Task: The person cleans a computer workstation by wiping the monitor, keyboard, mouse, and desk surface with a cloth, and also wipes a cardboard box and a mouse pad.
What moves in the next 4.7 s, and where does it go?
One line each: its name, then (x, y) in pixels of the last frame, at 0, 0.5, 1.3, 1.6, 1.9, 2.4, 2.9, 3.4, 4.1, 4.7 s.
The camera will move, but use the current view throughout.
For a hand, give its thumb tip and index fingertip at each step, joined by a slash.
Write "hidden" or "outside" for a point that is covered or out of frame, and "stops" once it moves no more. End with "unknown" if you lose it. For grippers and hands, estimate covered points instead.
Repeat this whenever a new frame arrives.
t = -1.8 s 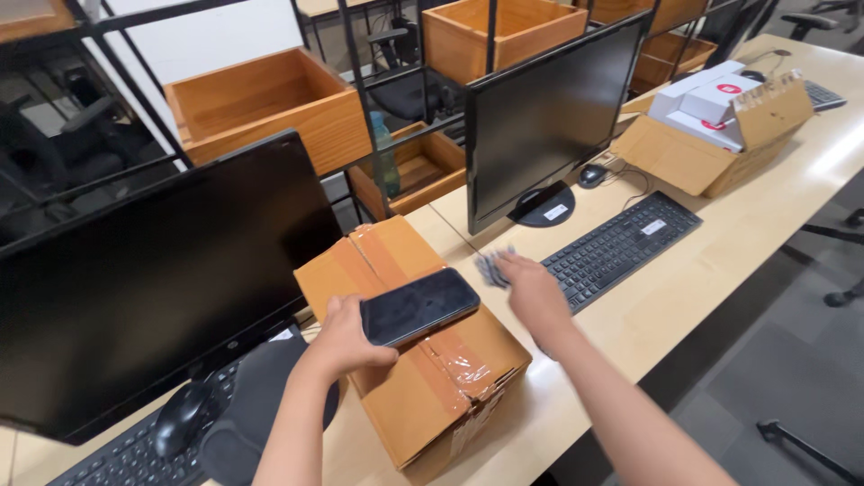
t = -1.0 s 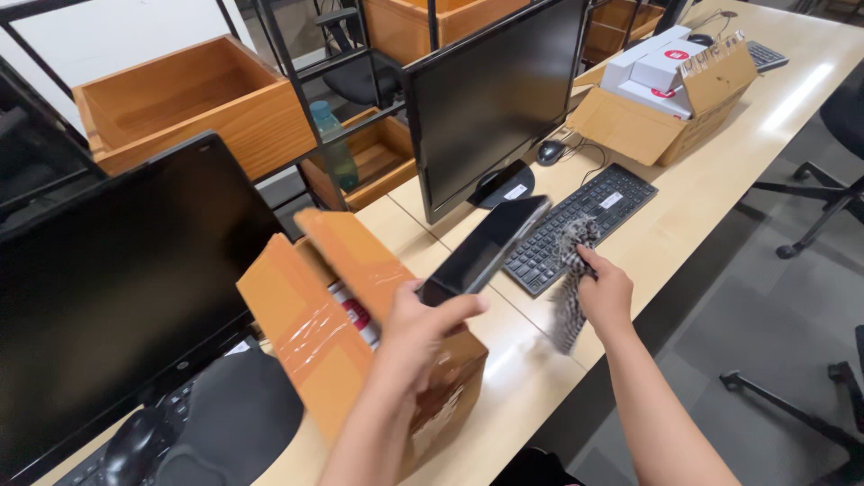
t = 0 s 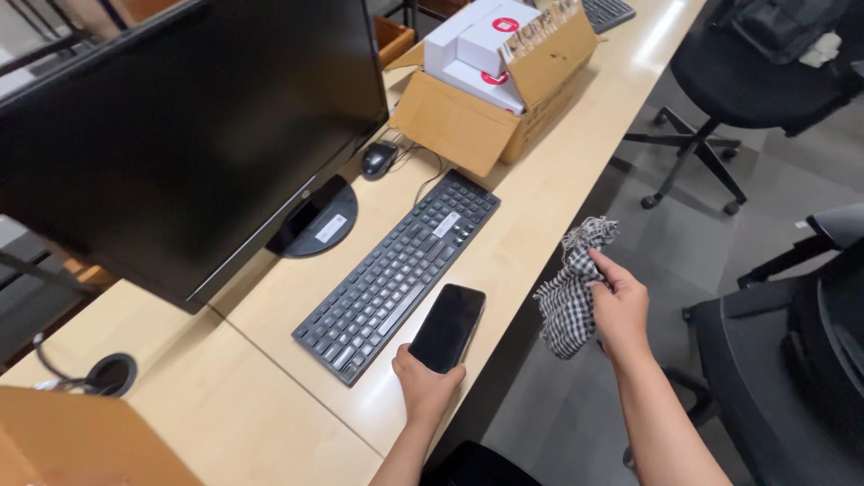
black and white checkered cloth: (572, 290) (576, 290) (168, 389) outside outside (30, 432) outside outside outside (343, 445)
taped brown cardboard box: (81, 443) (81, 443) (81, 443) (190, 462) (205, 463) (226, 467) (223, 457) (192, 472) (247, 435) (242, 395)
left hand: (459, 366)/(407, 345) (457, 372)/(405, 342) outside outside outside outside outside outside outside outside/(94, 465)
right hand: (594, 282)/(592, 251) (587, 284)/(583, 252) (150, 387)/(139, 341) outside outside (55, 466)/(43, 419) outside outside (263, 464)/(310, 459) (284, 405)/(321, 406)

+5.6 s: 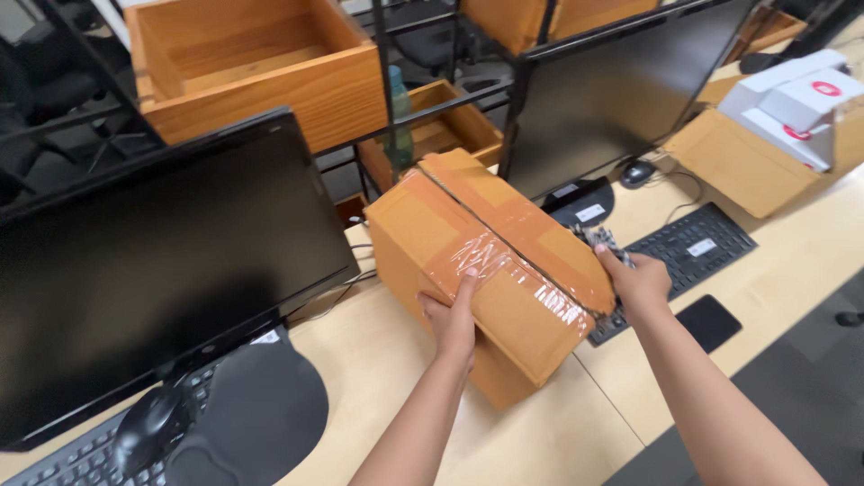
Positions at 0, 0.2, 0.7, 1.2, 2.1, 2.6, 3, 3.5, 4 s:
black and white checkered cloth: (603, 244) (607, 231) (644, 172) (581, 91) (548, 56) (587, 228) (510, 221) (499, 208) (506, 220)
taped brown cardboard box: (486, 273) (482, 267) (480, 268) (496, 260) (494, 251) (502, 269) stops
black monitor with round stand: (614, 101) (614, 101) (614, 101) (615, 88) (584, 73) (592, 105) stops
left hand: (474, 273)/(418, 293) (476, 270)/(425, 303) (461, 268)/(401, 284) (499, 231)/(451, 218) (490, 239)/(452, 229) (467, 232)/(412, 219) (465, 239)/(412, 223) stops
right hand: (597, 249)/(609, 270) (610, 237)/(619, 250) (655, 186)/(668, 156) (565, 89)/outside (533, 38)/outside (561, 255)/(571, 248) (522, 249)/(510, 235) (494, 223)/(490, 212) (521, 239)/(504, 232)

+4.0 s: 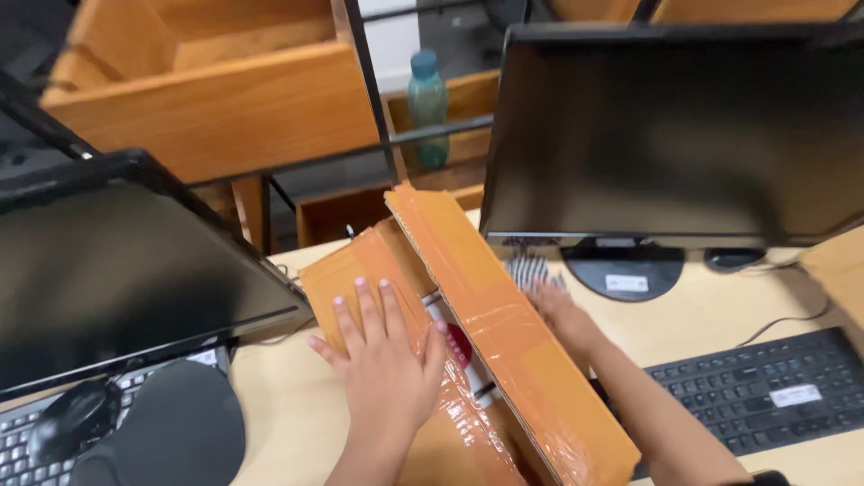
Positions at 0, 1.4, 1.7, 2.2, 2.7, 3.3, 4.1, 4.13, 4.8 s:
black and white checkered cloth: (532, 274) outside outside outside (337, 449) (269, 381) outside outside outside
left hand: (436, 326)/(379, 285) outside/(271, 444) outside/(262, 455) outside/(286, 461) (270, 472)/(271, 444) (205, 453)/(209, 426) outside/(59, 480) outside/(60, 480) outside/(105, 469)
right hand: (543, 303)/(526, 288) outside outside outside outside/(340, 447) (267, 421)/(275, 377) outside outside outside

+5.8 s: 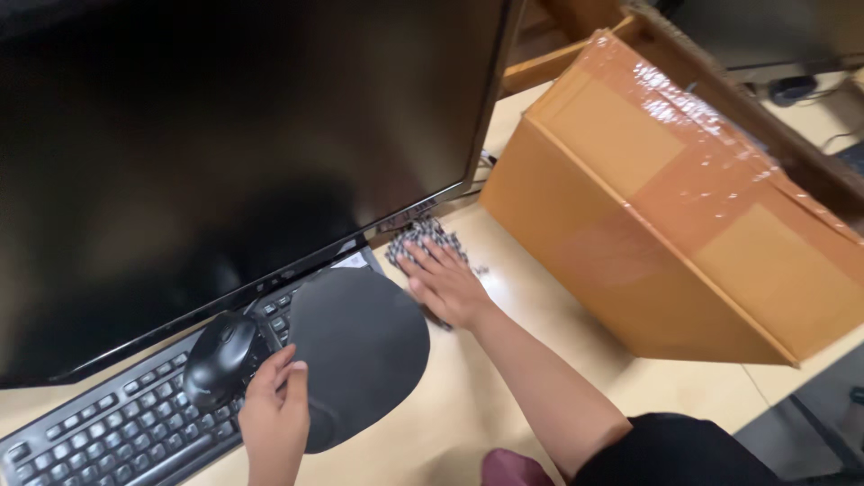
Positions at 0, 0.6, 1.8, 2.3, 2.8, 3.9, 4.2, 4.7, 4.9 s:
black and white checkered cloth: (427, 247) (504, 382) (413, 463) (413, 463) (413, 463) (413, 463) (413, 463) (400, 457) (409, 410)
black mouse pad with wrist rest: (356, 354) (356, 354) (358, 335) (325, 364) (594, 468) (675, 345) (679, 376) stops
left hand: (298, 364)/(289, 349) (270, 409)/(271, 383) (176, 470)/(183, 443) (224, 443)/(228, 418) (303, 413)/(305, 392) (355, 366)/(346, 354) (346, 380)/(337, 366) (260, 452)/(257, 432) outside/(199, 465)
right hand: (415, 279)/(404, 254) (461, 411)/(483, 375) (410, 338)/(444, 329) (404, 308)/(406, 301) (683, 439)/(691, 418) (737, 354)/(758, 349) (574, 341)/(643, 328) outside/(364, 454) (379, 433)/(399, 394)

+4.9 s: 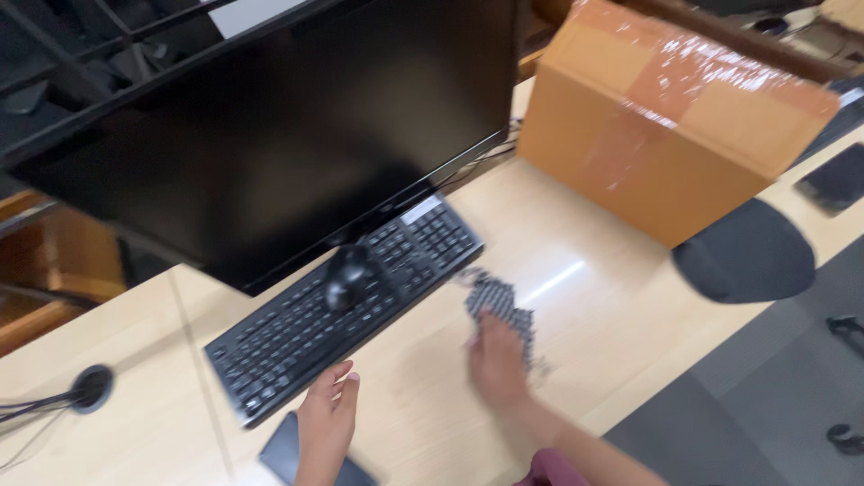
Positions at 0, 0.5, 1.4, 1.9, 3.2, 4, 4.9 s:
black and white checkered cloth: (499, 311) (432, 374) (506, 201) (505, 187) (393, 358) (527, 382) (559, 359)
dark blue smartphone: (304, 456) (304, 456) (304, 456) (304, 456) (304, 456) (304, 456) (288, 467)
left hand: (351, 376)/(347, 365) (305, 396)/(305, 384) (336, 382)/(334, 371) (350, 368)/(344, 358) (340, 389)/(342, 373) (320, 403)/(322, 388) (310, 455)/(324, 421)
right hand: (475, 342)/(486, 310) (436, 401)/(423, 369) (490, 224)/(493, 200) (486, 205)/(491, 186) (385, 385)/(372, 360) (506, 392)/(518, 367) (534, 362)/(548, 339)

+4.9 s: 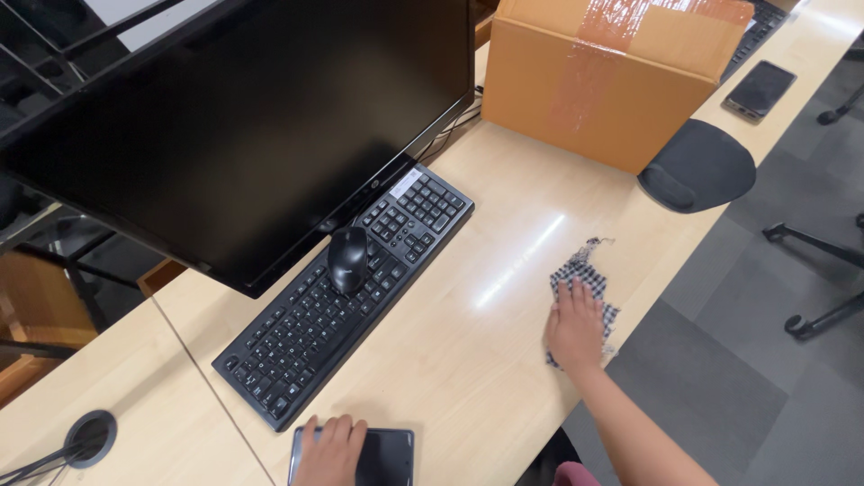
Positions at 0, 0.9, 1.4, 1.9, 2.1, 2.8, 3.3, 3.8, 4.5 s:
black and white checkered cloth: (581, 294) (501, 259) (582, 282) (483, 290) (493, 299) (628, 244) (724, 203) (746, 119) (779, 153)
dark blue smartphone: (358, 458) (363, 442) (381, 407) (466, 339) (469, 336) (627, 301) (672, 198) (755, 156) (721, 99)
left hand: (355, 457)/(359, 421) (381, 469)/(356, 424) (403, 428)/(376, 390) (489, 360)/(427, 301) (488, 356)/(435, 294) (648, 290)/(587, 276) (624, 186)/(637, 191) (690, 144)/(700, 150) (676, 86)/(674, 93)
right hand: (555, 306)/(562, 281) (477, 278)/(478, 253) (567, 292)/(565, 272) (522, 341)/(488, 304) (529, 354)/(492, 325) (654, 279)/(628, 254) (702, 233)/(679, 213) (745, 156)/(729, 137) (784, 128)/(764, 130)

